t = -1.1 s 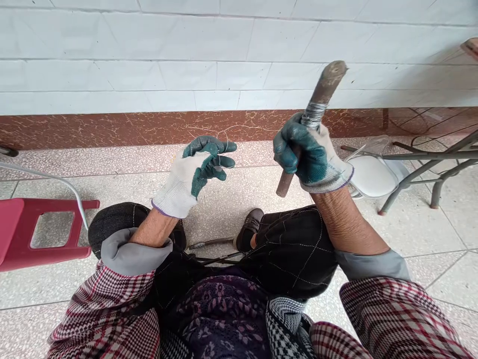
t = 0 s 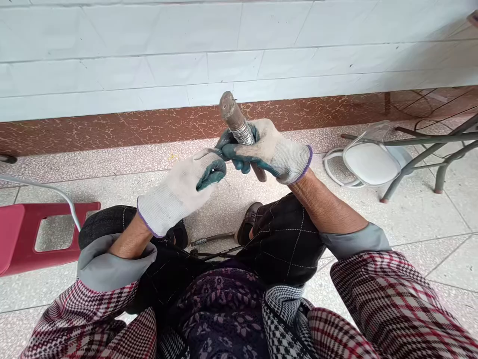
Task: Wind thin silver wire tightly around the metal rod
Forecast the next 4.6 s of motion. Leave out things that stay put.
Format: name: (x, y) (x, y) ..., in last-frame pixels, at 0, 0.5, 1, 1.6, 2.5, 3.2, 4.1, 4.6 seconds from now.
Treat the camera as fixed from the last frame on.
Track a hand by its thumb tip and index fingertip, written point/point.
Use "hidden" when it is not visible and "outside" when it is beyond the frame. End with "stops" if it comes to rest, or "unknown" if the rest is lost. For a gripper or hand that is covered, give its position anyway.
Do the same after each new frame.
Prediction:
brown rod with wire coil: (242, 134) (249, 116) (249, 123) (249, 125) (270, 121) (284, 118) (292, 112) (268, 137)
thin silver wire: (221, 152) (215, 143) (217, 141) (211, 141) (236, 126) (241, 129) (246, 125) (246, 164)
left hand: (213, 179)/(222, 176) (221, 163)/(216, 157) (212, 152)/(207, 156) (197, 150)/(202, 151) (182, 182)/(182, 185) (183, 159)/(177, 159) (203, 192)/(204, 182) (235, 172)/(230, 173)
right hand: (221, 152)/(220, 149) (210, 137)/(225, 126) (214, 141)/(226, 137) (212, 141)/(229, 127) (227, 129)/(247, 119) (242, 131)/(266, 118) (249, 117)/(272, 114) (234, 136)/(255, 130)

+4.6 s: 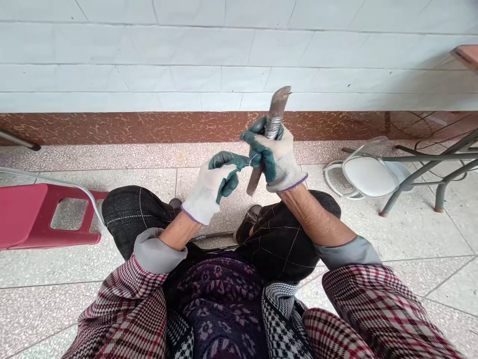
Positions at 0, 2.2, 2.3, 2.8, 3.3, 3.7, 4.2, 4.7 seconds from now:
brown rod with wire coil: (270, 137) (366, 105) (364, 103) (289, 116) (269, 126) (290, 119) (285, 104) (240, 144)
thin silver wire: (249, 160) (232, 111) (231, 110) (262, 120) (240, 136) (247, 145) (253, 128) (228, 155)
left hand: (239, 165)/(234, 166) (94, 102)/(106, 97) (89, 102)/(98, 96) unknown
right hand: (241, 134)/(259, 131) (348, 103)/(372, 93) (344, 101)/(367, 92) (271, 113)/(283, 106) (242, 127)/(256, 122) (251, 125)/(270, 118) (255, 110)/(270, 105) (228, 159)/(234, 148)

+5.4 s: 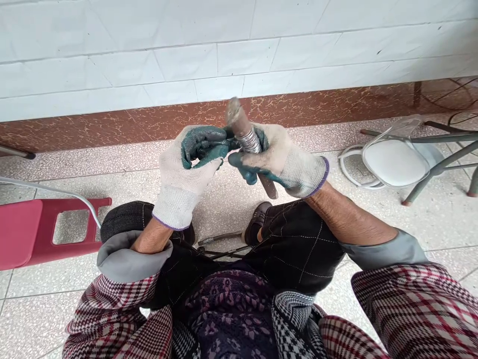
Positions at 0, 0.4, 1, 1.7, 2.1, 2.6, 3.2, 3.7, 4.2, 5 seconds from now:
brown rod with wire coil: (252, 146) (257, 136) (251, 149) (261, 135) (258, 140) (259, 141) (256, 145) (262, 144) (261, 151) (257, 169)
thin silver wire: (228, 149) (234, 146) (233, 152) (231, 145) (231, 152) (234, 156) (233, 156) (236, 156) (239, 156) (230, 160)
left hand: (223, 151)/(220, 139) (223, 157)/(227, 138) (223, 158)/(230, 139) (226, 155)/(226, 136) (227, 163)/(231, 144) (222, 167)/(234, 148) (226, 163)/(230, 145) (231, 163)/(234, 162) (221, 168)/(231, 161) (227, 167)/(220, 168)
right hand: (223, 167)/(232, 153) (236, 162)/(230, 140) (229, 172)/(238, 156) (221, 153)/(240, 147) (224, 159)/(244, 154) (228, 162)/(246, 154) (228, 167)/(248, 160) (235, 160)/(246, 159) (233, 167)/(246, 166) (236, 161)/(235, 162)

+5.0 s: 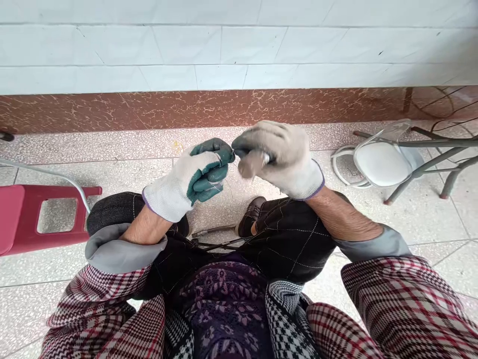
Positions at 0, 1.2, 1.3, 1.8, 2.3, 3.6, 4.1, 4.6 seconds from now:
brown rod with wire coil: (258, 162) (262, 163) (261, 163) (256, 156) (267, 151) (272, 155) (274, 170) (270, 160)
thin silver wire: (232, 152) (235, 158) (235, 156) (233, 161) stops
left hand: (228, 159)/(220, 159) (219, 168)/(229, 176) (219, 168)/(229, 174) (221, 170)/(229, 164) (230, 162)/(221, 166) (227, 164)/(207, 171) (223, 167)/(211, 169) unknown
right hand: (237, 153)/(236, 154) (221, 164)/(244, 168) (219, 163)/(243, 167) (232, 173)/(238, 169) (237, 171)/(248, 166) (233, 166)/(234, 161) (239, 167)/(228, 167) (242, 170)/(241, 167)

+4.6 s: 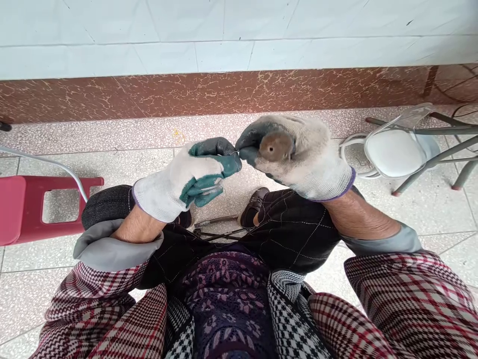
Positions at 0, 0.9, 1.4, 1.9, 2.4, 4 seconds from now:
brown rod with wire coil: (277, 148) (288, 139) (280, 169) (283, 136) (266, 159) (253, 163)
thin silver wire: (235, 153) (235, 152) (231, 153) (236, 151) (236, 154) (219, 128)
right hand: (246, 160)/(245, 156) (242, 154)/(244, 153) (241, 162)/(243, 168) (242, 159)/(249, 153) (226, 161)/(248, 161) (237, 148)/(233, 147)

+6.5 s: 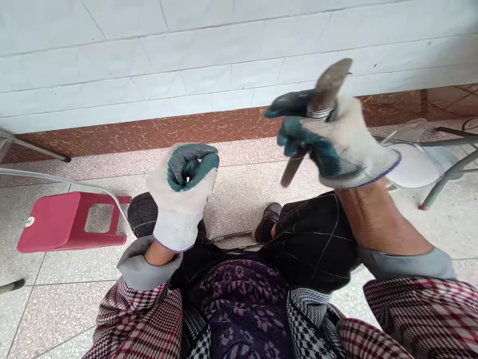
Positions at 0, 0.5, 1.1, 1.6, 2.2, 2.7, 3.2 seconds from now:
brown rod with wire coil: (314, 120) (275, 184) (272, 181) (270, 187) (278, 186) (266, 190) (265, 192)
thin silver wire: (215, 175) (239, 177) (239, 175) (240, 176) (232, 198) (233, 188) (230, 199)
right hand: (274, 128)/(274, 115) (229, 195)/(246, 184) (240, 185)/(244, 182) (231, 191)/(244, 181) (235, 188)/(247, 180) (226, 193)/(243, 188) (225, 199)/(242, 191)

